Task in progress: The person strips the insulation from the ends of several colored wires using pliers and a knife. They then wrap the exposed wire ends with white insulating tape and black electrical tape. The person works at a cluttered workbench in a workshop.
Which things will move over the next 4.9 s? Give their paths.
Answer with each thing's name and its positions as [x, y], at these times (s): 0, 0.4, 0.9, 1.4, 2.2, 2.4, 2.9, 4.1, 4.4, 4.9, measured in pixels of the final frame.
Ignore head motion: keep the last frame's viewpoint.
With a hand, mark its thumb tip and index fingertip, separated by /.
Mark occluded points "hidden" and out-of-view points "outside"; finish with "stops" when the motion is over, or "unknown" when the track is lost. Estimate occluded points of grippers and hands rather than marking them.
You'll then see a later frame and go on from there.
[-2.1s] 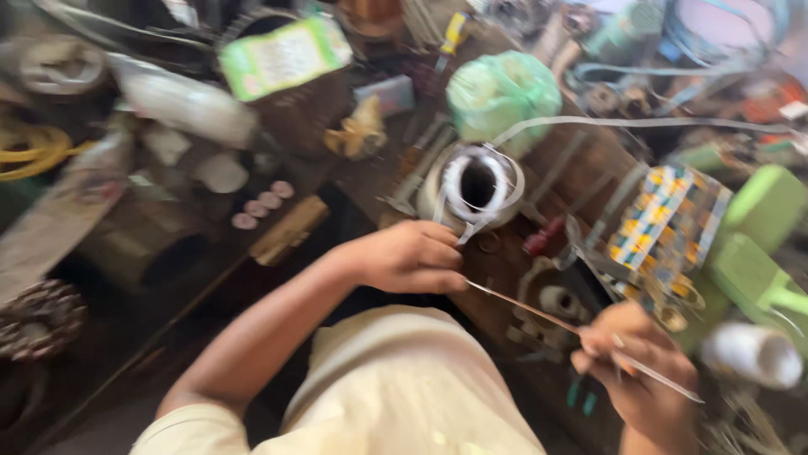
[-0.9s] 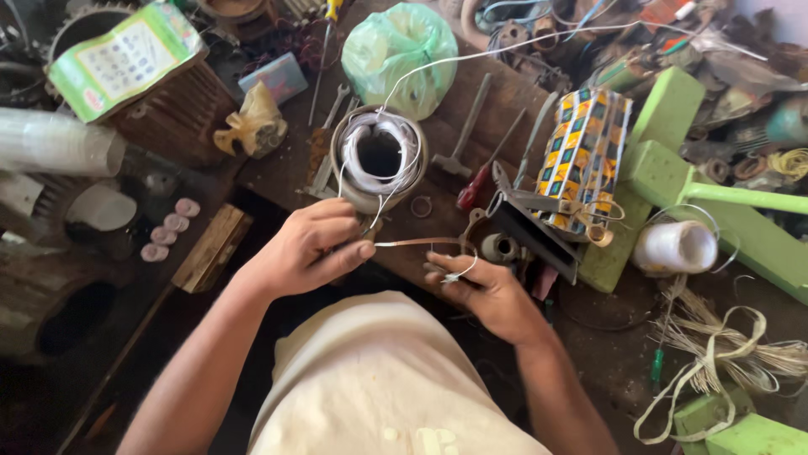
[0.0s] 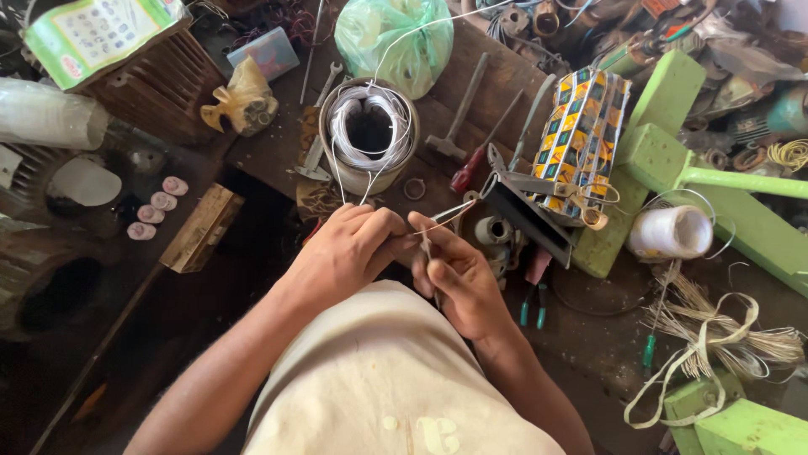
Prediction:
small knife: [427, 248] [463, 248] [416, 227] [505, 228] [455, 254] [483, 244] [492, 236] [453, 165] [442, 169] [442, 169]
white lead wire with copper end: [401, 235] [407, 247] [405, 243] [399, 246] [382, 244] [391, 239] [405, 246] [376, 221] stops
cable with red, yellow and green wires: hidden hidden [314, 226] hidden hidden hidden hidden [335, 225] [334, 253] [299, 274]
left hand: [408, 254]/[396, 238] [411, 256]/[396, 248] [408, 259]/[399, 244] [403, 258]/[390, 246] [383, 253]/[383, 244] [389, 251]/[386, 238] [403, 256]/[400, 244] [326, 228]/[325, 204] [323, 254]/[322, 230] [298, 275]/[293, 262]
right hand: [438, 271]/[416, 228] [474, 268]/[464, 241] [419, 259]/[420, 211] [515, 266]/[488, 223] [458, 285]/[454, 261] [491, 264]/[486, 234] [475, 254]/[461, 220] [466, 154]/[470, 145] [420, 248]/[413, 232] [323, 318]/[315, 280]

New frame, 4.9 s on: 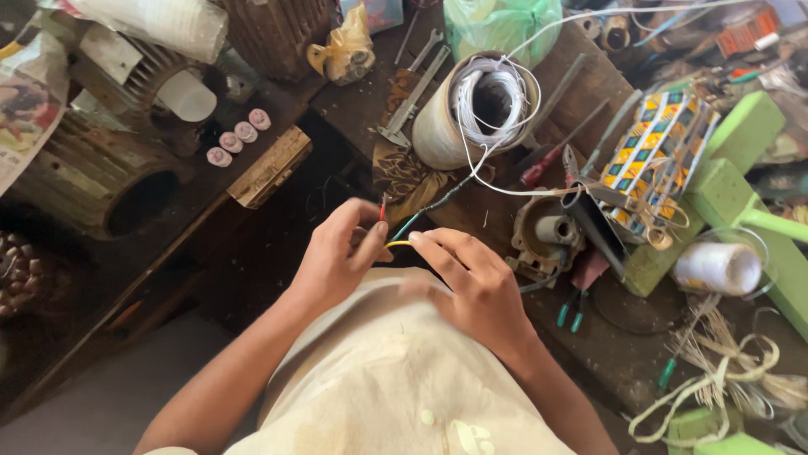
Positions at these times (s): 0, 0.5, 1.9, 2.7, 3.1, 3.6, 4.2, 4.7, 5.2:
white lead wire with copper end: [492, 187] [492, 187] [445, 236] [443, 231] [436, 229] [440, 219] [433, 212] stops
cable with red, yellow and green wires: [401, 230] [424, 219] [443, 225] [439, 224] [432, 223] [433, 224] [427, 217] stops
left hand: [383, 231]/[379, 218] [420, 263]/[423, 253] [443, 266]/[441, 260] [434, 268]/[436, 256] [425, 267]/[429, 253] [427, 266]/[431, 254] [421, 256]/[425, 243] stops
right hand: [417, 277]/[423, 239] [487, 257]/[492, 250] [436, 299]/[441, 299] [468, 261]/[473, 261] [445, 296]/[449, 293] [464, 257]/[466, 257] [415, 282]/[413, 294] [449, 268]/[450, 265] [446, 251]/[448, 251]

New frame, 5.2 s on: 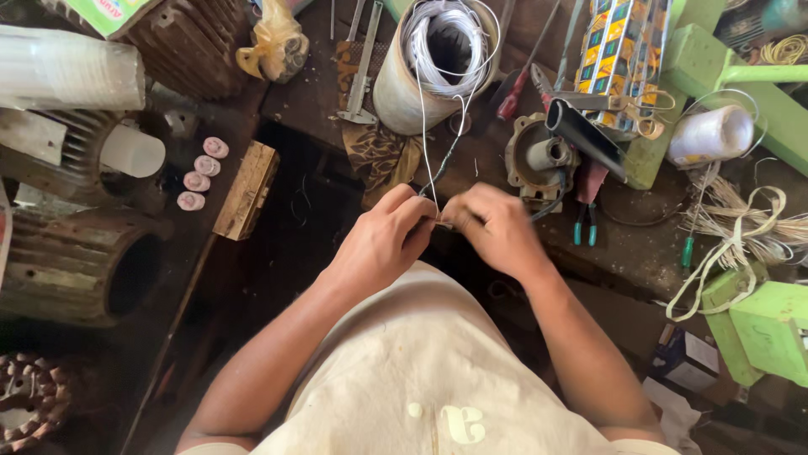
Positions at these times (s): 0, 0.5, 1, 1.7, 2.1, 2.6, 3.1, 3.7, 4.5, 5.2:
green-handled long-nose pliers: [586, 221] [586, 221] [586, 221] [586, 221] [589, 223] [593, 224] [493, 183] [429, 262] [371, 279] [418, 266]
red-handled pliers: [543, 88] [543, 88] [543, 88] [543, 88] [543, 88] [543, 88] [543, 88] [586, 80] [668, 64] [509, 204]
white lead wire with copper end: [429, 177] [428, 178] [431, 176] [409, 179] [383, 171] [383, 171] [383, 171] [383, 171] [383, 171] [424, 185]
cable with red, yellow and green wires: [424, 188] [421, 188] [424, 188] [408, 187] [392, 205] stops
left hand: [432, 228]/[433, 215] [428, 228]/[430, 215] [430, 227]/[432, 214] [425, 217]/[416, 212] [369, 215]/[376, 198] [511, 241]/[508, 225] [483, 198]/[482, 184] [419, 285]/[413, 270] [374, 285]/[357, 296] [420, 269]/[399, 282]
right hand: [452, 216]/[453, 215] [444, 228]/[440, 229] [444, 231]/[441, 235] [423, 218]/[418, 233] [554, 210]/[566, 210] [602, 238]/[577, 236] [558, 159]/[542, 164] [502, 76]/[518, 55] [708, 54]/[727, 24] [513, 228]/[520, 215]

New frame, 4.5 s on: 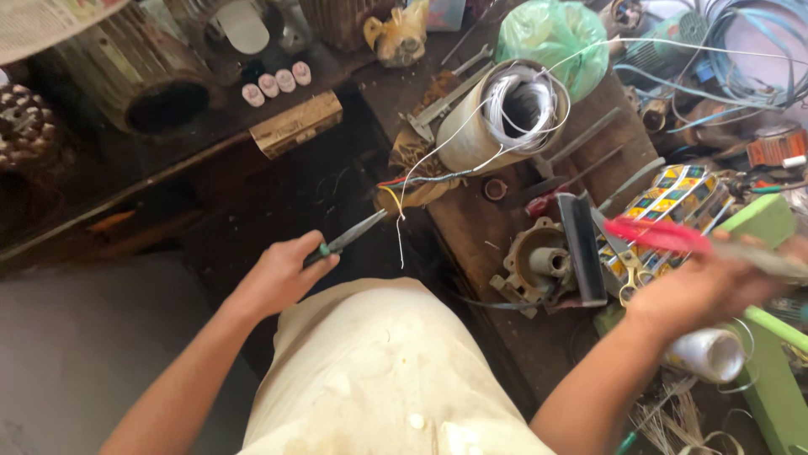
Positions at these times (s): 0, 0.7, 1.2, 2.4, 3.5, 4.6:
green-handled long-nose pliers: [338, 243] [380, 256] [365, 257] [369, 258] [371, 257] [373, 253]
red-handled pliers: [688, 240] [492, 278] [470, 257] [472, 266] [475, 263] [498, 291]
white lead wire with copper end: [408, 177] [434, 199] [430, 197] [440, 195] stops
left hand: [337, 258]/[317, 259] [383, 272]/[358, 271] [380, 271]/[357, 272] [379, 272]/[357, 273] [384, 271]/[360, 274] [376, 265]/[349, 269]
right hand: [724, 249]/[752, 236] [482, 299]/[495, 294] [478, 286]/[485, 259] [480, 291]/[489, 273] [483, 290]/[493, 270] [495, 331]/[493, 307]

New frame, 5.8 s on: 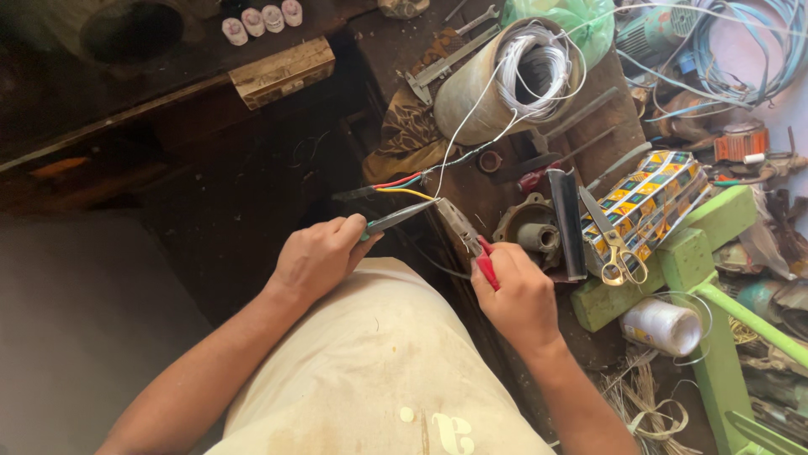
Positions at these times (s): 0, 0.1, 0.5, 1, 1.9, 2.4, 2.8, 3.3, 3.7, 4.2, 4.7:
green-handled long-nose pliers: [381, 224] [382, 219] [357, 240] [455, 243] [395, 220] [378, 185] [379, 193] [380, 183] [386, 182] [389, 197] [444, 250]
red-handled pliers: [475, 245] [472, 253] [490, 199] [483, 173] stops
white lead wire with copper end: [443, 168] [442, 161] [404, 141] [404, 141] [397, 143] [404, 142] [408, 145] [416, 139] [419, 138] [410, 133] [411, 138]
cable with red, yellow and green wires: [398, 185] [398, 185] [398, 185] [398, 185] [386, 126] [384, 123] [391, 128] [400, 138] [399, 147] stops
left hand: [378, 236]/[352, 239] [375, 233]/[351, 234] [358, 254]/[332, 255] [405, 221]/[400, 215] [365, 175]/[360, 179] [364, 176]/[364, 177] [368, 180]/[366, 181] [371, 182]/[366, 173] [377, 185]/[373, 178] [374, 183]/[369, 185] [379, 165]/[372, 178]
right hand: [476, 266]/[487, 260] [473, 272]/[470, 273] [479, 179]/[476, 175] [470, 238]/[467, 208] [395, 240]/[390, 208] [372, 197]/[365, 184] [369, 200]/[359, 219] [369, 187]/[370, 186] [375, 193]/[380, 191] [384, 217]/[390, 217] [439, 259]/[437, 260]

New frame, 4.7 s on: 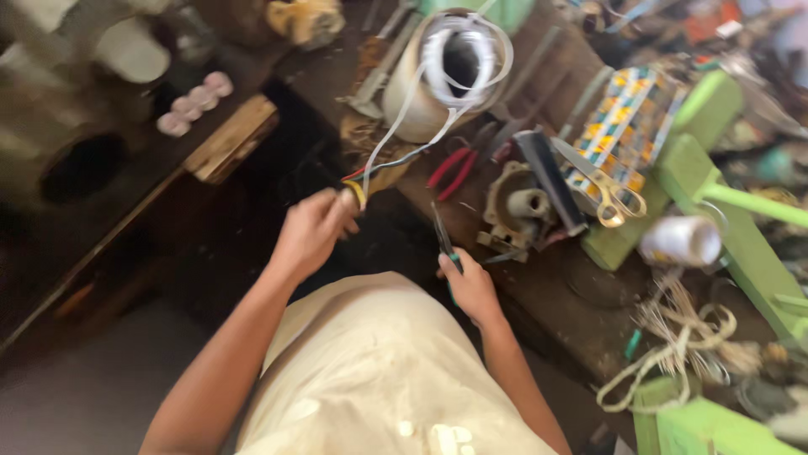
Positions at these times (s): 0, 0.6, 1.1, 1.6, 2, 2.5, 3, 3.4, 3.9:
green-handled long-nose pliers: [446, 243] [482, 151] [462, 163] stops
gold-handled scissors: [603, 186] [603, 186] [601, 183] [495, 239] [385, 245] [374, 225] [554, 227] [568, 202] [573, 216]
white lead wire with copper end: [372, 158] [366, 153] [358, 143] [371, 152] [371, 153] [384, 142] [390, 151] [390, 151] [381, 146]
cable with red, yellow and green wires: [359, 174] [353, 176] [353, 167] [357, 168] [354, 167] [362, 164] [358, 177] [370, 194] [384, 201]
left hand: [352, 196]/[351, 209] [362, 204]/[358, 208] [340, 198]/[333, 195] [344, 210]/[344, 207] [344, 210]/[343, 210] [349, 208]/[349, 204] [321, 190]/[319, 169] [364, 204]/[370, 185] [377, 216]/[378, 193]
right hand: [442, 256]/[442, 256] [458, 148]/[491, 124] [605, 197]/[619, 194] [489, 284]/[490, 277] [389, 287]/[413, 272] [376, 267]/[401, 260] [531, 249]/[545, 264] [557, 219]/[576, 215] [402, 194]/[392, 174]

